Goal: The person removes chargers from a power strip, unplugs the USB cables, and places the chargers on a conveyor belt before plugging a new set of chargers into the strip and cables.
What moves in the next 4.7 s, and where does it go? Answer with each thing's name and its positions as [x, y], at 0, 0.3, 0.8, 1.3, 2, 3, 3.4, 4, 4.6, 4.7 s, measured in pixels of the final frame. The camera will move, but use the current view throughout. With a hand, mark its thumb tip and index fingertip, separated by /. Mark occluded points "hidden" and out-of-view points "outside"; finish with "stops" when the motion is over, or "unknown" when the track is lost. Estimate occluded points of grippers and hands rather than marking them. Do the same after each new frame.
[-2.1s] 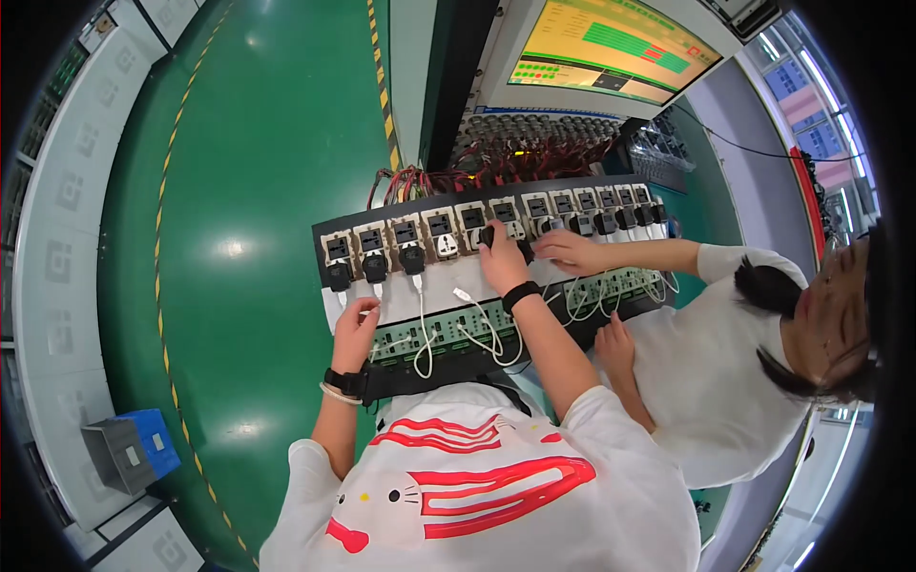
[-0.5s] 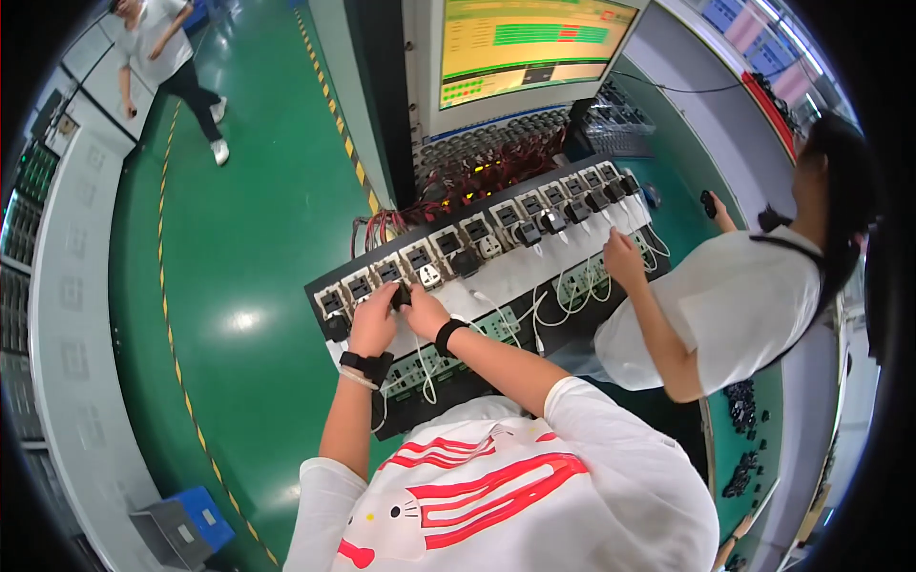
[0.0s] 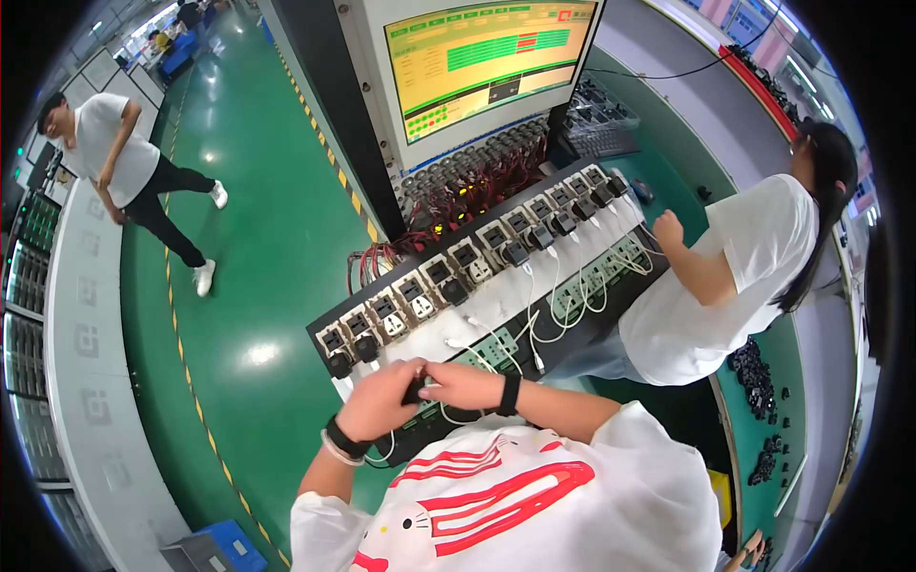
black charger: [415, 389] [431, 399] hidden hidden [481, 302] stops
black charger: [366, 347] [366, 347] [366, 347] [366, 347] [368, 348] [392, 446] [405, 420] [422, 388] stops
white USB cable: [384, 452] [384, 452] [384, 452] [384, 452] [384, 452] [384, 452] [384, 452] [384, 452] [369, 436] [372, 414]
white USB cable: [376, 372] [376, 372] [376, 372] [376, 372] [376, 372] [431, 401] [431, 436] [432, 446] hidden hidden
white USB cable: [451, 415] [479, 360] stops
left hand: [412, 404]/[420, 371] [431, 407]/[428, 388] [374, 402]/[367, 392] [475, 323]/[478, 314] [379, 354]/[363, 336] [379, 448]/[372, 434] [362, 382]/[362, 363] [355, 359]/[333, 352] [331, 358]/[329, 357] [339, 365]/[345, 365]
right hand: [420, 393]/[419, 378] [433, 404]/[437, 402] [445, 422]/[445, 427] [486, 357]/[483, 359] [443, 374]/[436, 336] [406, 435]/[410, 434] [430, 398]/[436, 404] [425, 408]/[431, 412] [390, 416]/[385, 403] [383, 407]/[381, 393]

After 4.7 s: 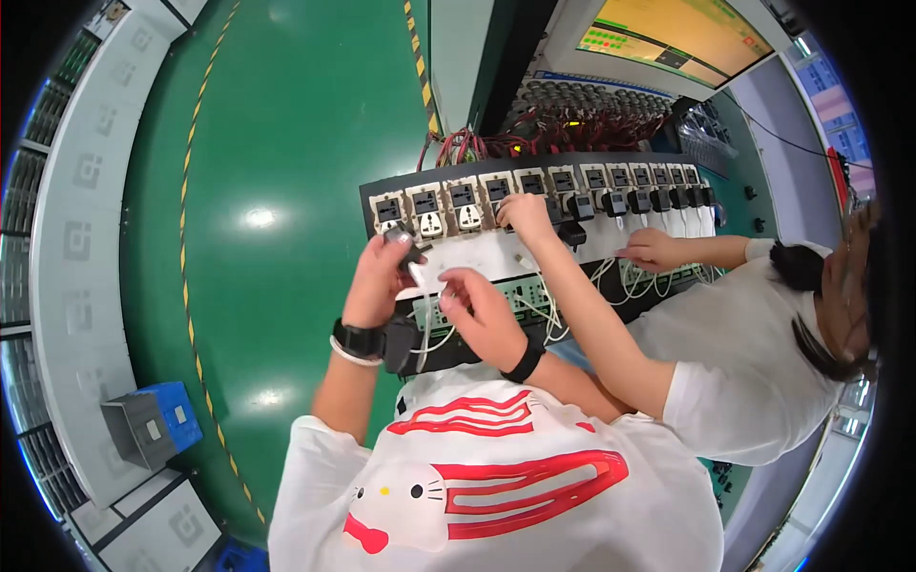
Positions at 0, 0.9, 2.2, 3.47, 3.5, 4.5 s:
black charger: [476, 297] [476, 297] [476, 297] [472, 294] [471, 295] [511, 449]
black charger: [404, 246] [423, 375] [421, 383] [485, 417] [480, 421] [498, 428]
left hand: [402, 237]/[405, 240] [418, 374]/[419, 358] [410, 384]/[446, 349] [490, 413]/[516, 355] [490, 415]/[515, 357] [513, 412]/[507, 409]
right hand: [443, 304]/[442, 286] [430, 368]/[430, 363] [426, 388]/[437, 390] [482, 308]/[478, 285] [483, 310]/[482, 286] [494, 452]/[503, 439]

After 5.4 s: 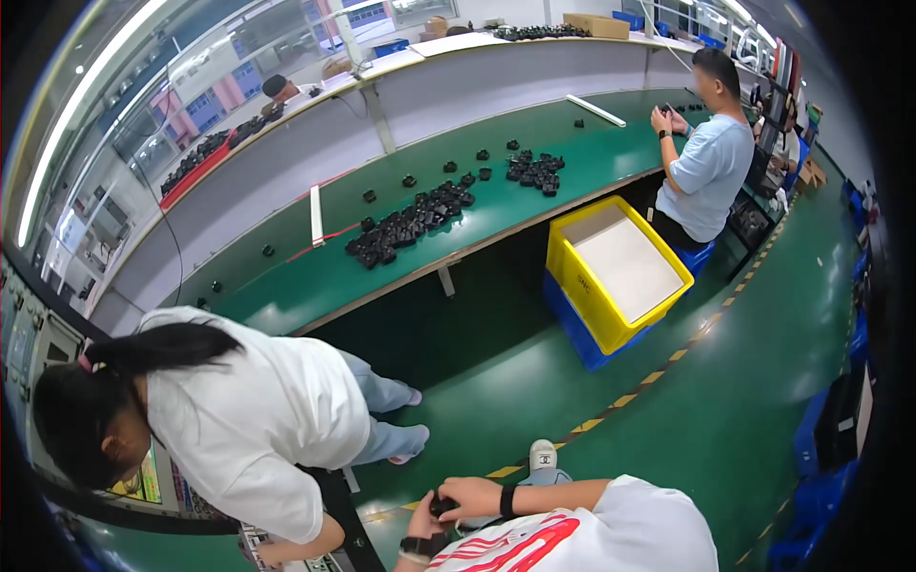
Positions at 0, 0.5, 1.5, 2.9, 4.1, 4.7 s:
black charger: [441, 506] [517, 417] [297, 267] hidden hidden hidden
bunch of black chargers: hidden hidden hidden [390, 210] [476, 508] outside
left hand: [430, 494]/[441, 496] [507, 399]/[516, 405] [283, 264]/[288, 264] [396, 214]/[383, 209] [459, 526]/[455, 502] outside
right hand: [444, 518]/[446, 501] [524, 418]/[523, 404] [502, 303]/[509, 308] [416, 209]/[420, 198] [512, 497]/[485, 512] outside

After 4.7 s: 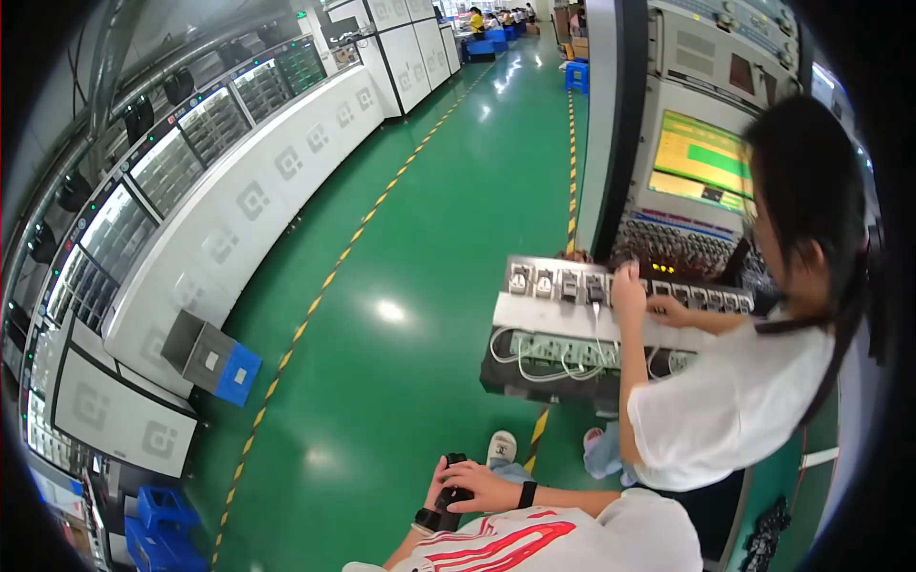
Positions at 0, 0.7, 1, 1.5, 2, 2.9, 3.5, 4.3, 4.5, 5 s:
bunch of black chargers: [454, 483] [429, 345] [441, 312] [416, 304] [432, 287] [478, 305] [466, 309] [557, 279] [562, 283] [563, 288]
black charger: hidden [532, 325] [566, 302] [565, 303] [559, 303] [543, 285] stops
black charger: hidden hidden hidden hidden hidden [503, 306] [523, 287] [517, 292] stops
left hand: [440, 453]/[467, 459] [419, 324]/[441, 335] [435, 292]/[452, 305] [414, 286]/[430, 297] [428, 268]/[447, 280] [476, 287]/[491, 304] [463, 287]/[478, 304] [551, 287]/[562, 272] [555, 291]/[569, 278] [551, 291]/[566, 281]
right hand: [449, 508]/[440, 486] [535, 321]/[539, 315] [552, 303]/[571, 298] [553, 306]/[569, 290] [551, 307]/[562, 287] [498, 308]/[510, 297] [514, 298]/[522, 282] [494, 374]/[497, 379] [505, 376]/[505, 381] [511, 365]/[514, 366]

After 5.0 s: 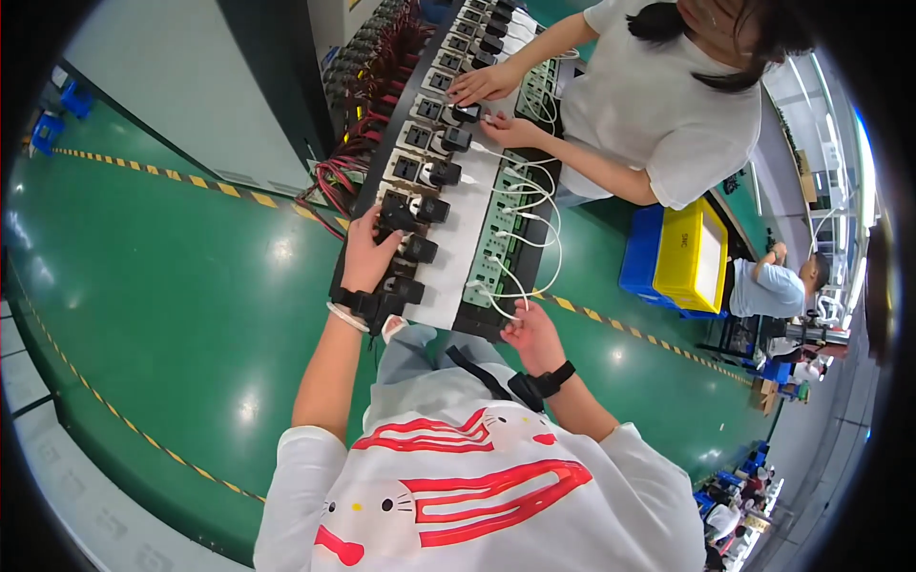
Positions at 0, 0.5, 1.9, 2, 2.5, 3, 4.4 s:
white USB cable: [501, 307] [502, 320] [468, 316] [469, 316] [471, 322] [480, 344] [481, 340]
white USB cable: [515, 283] [515, 283] [515, 283] [515, 283] [515, 283] [515, 283] [441, 287]
left hand: [398, 235]/[380, 208] [399, 304]/[395, 295] [391, 302]/[367, 297] [391, 302]/[369, 300] [391, 303]/[372, 305] [391, 302]/[373, 303] [404, 259]/[384, 246]
right hand: [521, 310]/[515, 305] [583, 266]/[578, 266] [415, 304]/[415, 306] [416, 304]/[417, 307] [413, 304]/[415, 308] [435, 290]/[436, 292] [421, 272]/[424, 272]

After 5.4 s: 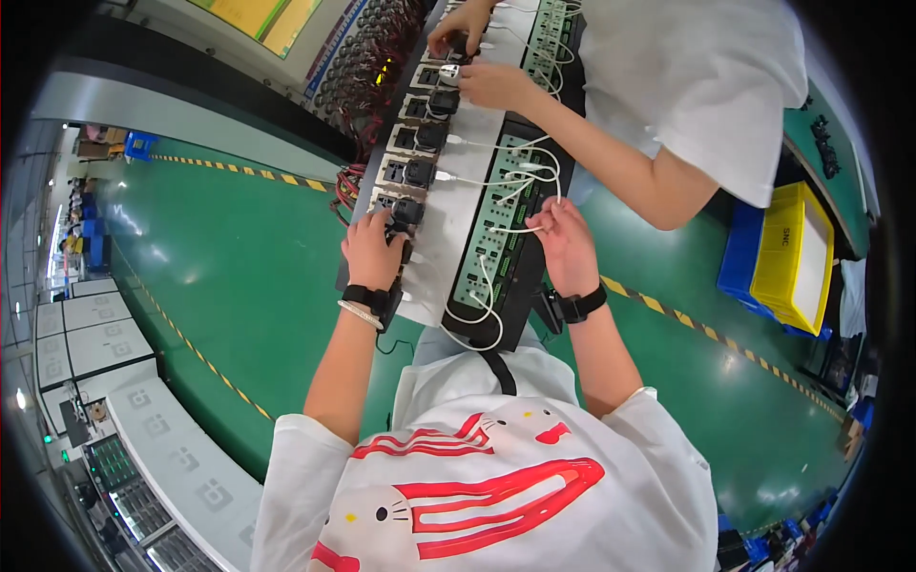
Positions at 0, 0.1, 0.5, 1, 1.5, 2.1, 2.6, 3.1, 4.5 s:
black charger: hidden hidden hidden hidden hidden hidden hidden [377, 219] [461, 61]
black charger: hidden hidden hidden hidden hidden hidden hidden [362, 264] [455, 220]
white USB cable: [544, 223] [540, 213] [470, 229] [440, 220] [443, 224] [445, 222] [446, 207] hidden hidden
left hand: [399, 238]/[388, 214] [400, 228]/[388, 204] [406, 219]/[401, 197] [412, 220]/[407, 204] [416, 220]/[413, 204] [420, 219]/[417, 200] [421, 211]/[419, 193] [377, 272]/[373, 242] [456, 239]/[438, 234]
right hand: [549, 213]/[539, 212] [534, 215]/[527, 215] [471, 227]/[462, 231] [438, 218]/[441, 232] [443, 221]/[448, 235] [446, 221]/[453, 235] [446, 211]/[453, 223] [402, 225]/[390, 207] [462, 79]/[456, 58]

